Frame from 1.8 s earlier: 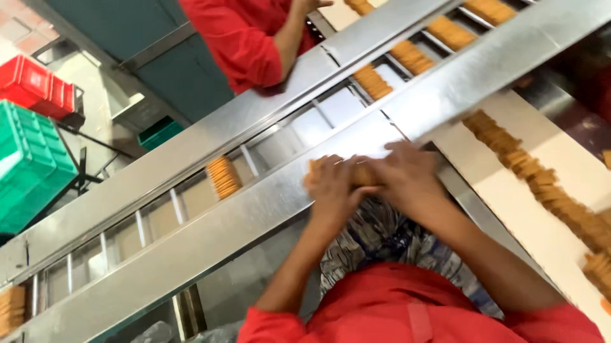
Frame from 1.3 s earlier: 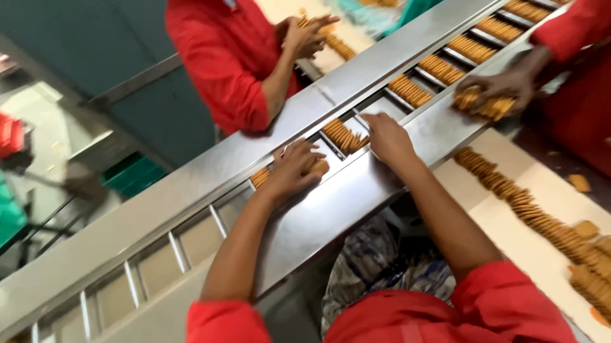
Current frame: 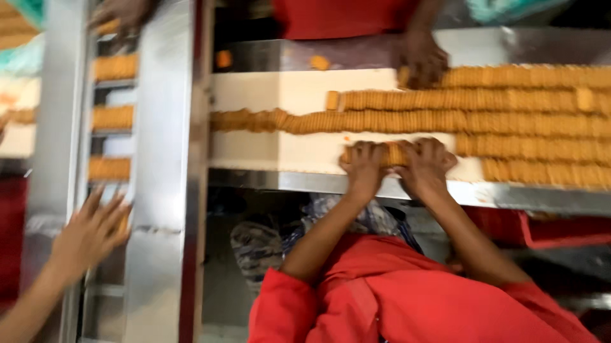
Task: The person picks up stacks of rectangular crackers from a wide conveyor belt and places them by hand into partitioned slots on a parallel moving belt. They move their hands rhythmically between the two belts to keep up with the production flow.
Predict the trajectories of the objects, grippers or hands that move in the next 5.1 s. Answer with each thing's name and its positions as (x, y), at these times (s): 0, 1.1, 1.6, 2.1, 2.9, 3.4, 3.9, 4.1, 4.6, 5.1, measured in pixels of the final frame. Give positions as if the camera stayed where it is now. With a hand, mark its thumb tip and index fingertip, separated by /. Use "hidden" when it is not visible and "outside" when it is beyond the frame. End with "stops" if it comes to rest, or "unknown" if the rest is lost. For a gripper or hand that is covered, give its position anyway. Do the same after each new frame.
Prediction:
stack of orange crackers: (393, 154) (64, 179) (98, 118) (62, 27) hidden hidden hidden hidden hidden hidden
stack of orange crackers: hidden hidden hidden hidden hidden (450, 183) (436, 176) (390, 175) (282, 130) (108, 173)
left hand: (394, 172)/(383, 146) (58, 207)/(38, 199) (95, 134)/(85, 133) (53, 38)/(45, 24) (353, 178)/(356, 161) (422, 206)/(421, 176) (412, 197)/(411, 166) (372, 187)/(369, 164) (280, 146)/(271, 119) (119, 185)/(107, 163)
right hand: (393, 171)/(402, 142) (79, 122)/(67, 109) (126, 107)/(121, 98) (107, 9)/outside (417, 213)/(409, 200) (475, 204)/(481, 175) (435, 197)/(440, 162) (393, 193)/(399, 162) (278, 154)/(274, 121) (110, 57)/(95, 36)

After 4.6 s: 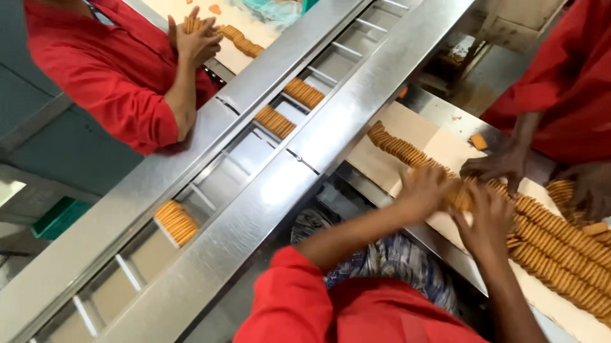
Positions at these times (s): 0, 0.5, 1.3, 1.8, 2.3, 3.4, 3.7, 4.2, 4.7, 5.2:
stack of orange crackers: (460, 195) (303, 141) hidden hidden hidden hidden hidden hidden hidden hidden
stack of orange crackers: hidden hidden hidden hidden hidden (499, 243) (346, 153) (270, 172) (275, 147) (302, 128)
left hand: (444, 205)/(452, 181) (302, 153)/(308, 135) (322, 99)/(349, 72) (385, 118)/(390, 92) (419, 142)/(414, 122) (488, 257)/(495, 225) (348, 173)/(343, 150) (274, 185)/(274, 163) (292, 149)/(289, 140) (304, 135)/(297, 109)
right hand: (445, 210)/(465, 185) (348, 72)/(350, 56) (422, 158)/(427, 131) (490, 151)/(478, 136) (467, 184)/(465, 165) (486, 251)/(504, 226) (355, 168)/(354, 139) (354, 133)/(344, 114) (424, 185)/(437, 169) (311, 135)/(314, 124)

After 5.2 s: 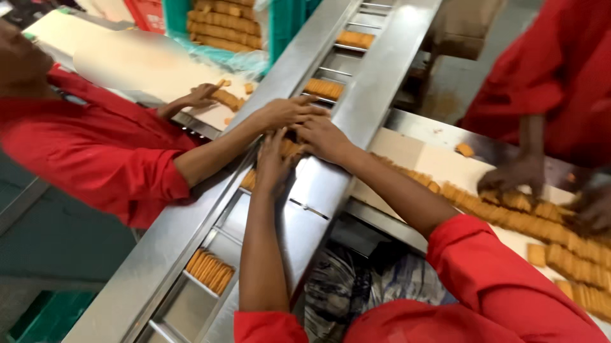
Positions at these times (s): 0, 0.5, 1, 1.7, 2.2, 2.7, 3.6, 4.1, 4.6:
stack of orange crackers: (289, 149) (281, 139) hidden hidden hidden hidden hidden hidden hidden
stack of orange crackers: hidden hidden hidden (599, 306) (520, 243) (259, 269) (189, 272) (184, 290) (204, 302)
left hand: (293, 154)/(281, 129) (258, 144)/(257, 129) (463, 246)/(482, 229) (573, 319)/(583, 287) (503, 253)/(508, 225) (285, 278)/(250, 259) (167, 266)/(150, 256) (178, 313)/(168, 308) unknown
right hand: (299, 155)/(301, 143) (307, 131)/(298, 118) (494, 298)/(498, 282) (602, 326)/outside (513, 257)/(524, 226) (282, 273)/(251, 250) (199, 287)/(172, 253) (180, 267)/(168, 240) (228, 323)/(204, 295)

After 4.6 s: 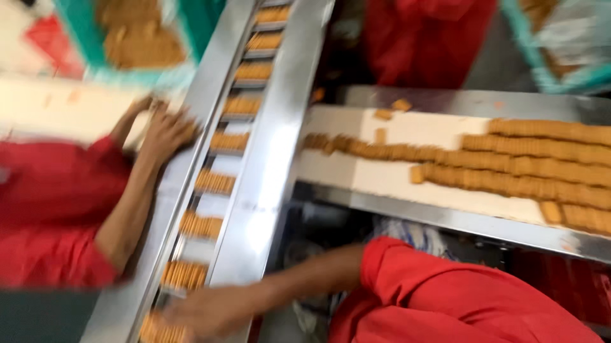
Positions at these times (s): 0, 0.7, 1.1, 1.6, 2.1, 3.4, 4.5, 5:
stack of orange crackers: hidden (451, 174) (438, 184) (393, 184) (361, 177) hidden hidden hidden
stack of orange crackers: hidden (507, 180) (482, 186) (474, 187) (447, 171) hidden hidden hidden
stack of orange crackers: hidden hidden hidden hidden hidden hidden (531, 221) (427, 189)
stack of orange crackers: hidden hidden hidden hidden hidden hidden (583, 229) (459, 193)
right hand: (194, 342)/(162, 323) (471, 199)/(486, 172) (453, 201)/(460, 177) (449, 200)/(452, 183) (433, 184)/(446, 161) (364, 241)/(347, 241) (585, 246)/(588, 215) (450, 209)/(458, 181)

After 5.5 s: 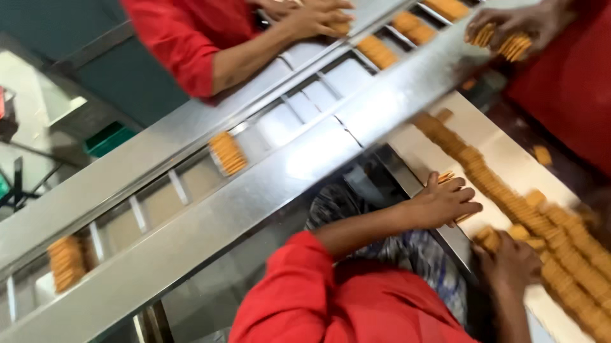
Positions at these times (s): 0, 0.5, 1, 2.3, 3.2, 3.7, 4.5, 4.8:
stack of orange crackers: (453, 196) (244, 150) hidden hidden hidden hidden hidden hidden
stack of orange crackers: (493, 239) (340, 112) hidden hidden hidden hidden hidden hidden
stack of orange crackers: hidden hidden hidden (516, 285) (198, 210) (214, 168) hidden hidden
left hand: (453, 224)/(477, 207) (257, 160)/(258, 141) (292, 190)/(301, 167) (482, 282)/(508, 255) (209, 221)/(201, 196) (230, 209)/(235, 202) outside outside
right hand: (473, 249)/(497, 234) (334, 131)/(336, 103) (375, 150)/(368, 133) (524, 313)/(545, 290) (297, 124)/(295, 101) (376, 193)/(371, 172) outside outside

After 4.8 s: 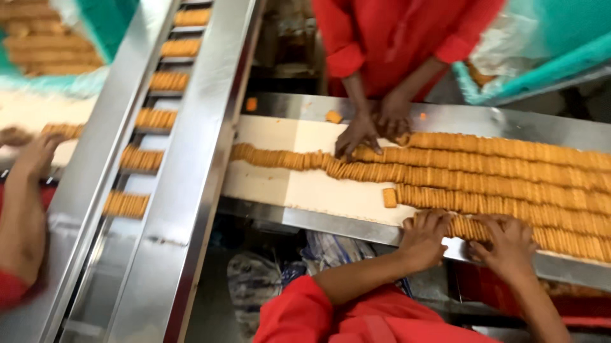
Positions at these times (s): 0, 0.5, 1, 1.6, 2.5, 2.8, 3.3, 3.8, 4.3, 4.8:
stack of orange crackers: (466, 228) (407, 215) (105, 338) (53, 286) hidden hidden hidden hidden hidden hidden
stack of orange crackers: hidden hidden hidden hidden (409, 197) (397, 201) (224, 151) (62, 191) hidden hidden
left hand: (445, 252)/(451, 215) (390, 233)/(391, 204) (133, 335)/(91, 333) (90, 325)/(69, 302) (400, 213)/(396, 184) (399, 219)/(392, 192) (235, 170)/(215, 145) (41, 198)/(25, 172) (276, 201)/(294, 191) (463, 288)/(492, 261)
right hand: (471, 249)/(479, 219) (405, 234)/(410, 203) (135, 313)/(99, 302) (185, 196)/(175, 191) (412, 215)/(423, 191) (397, 221)/(402, 193) (231, 172)/(215, 141) (131, 125)/(113, 115) (333, 248)/(317, 237) (517, 267)/(544, 242)

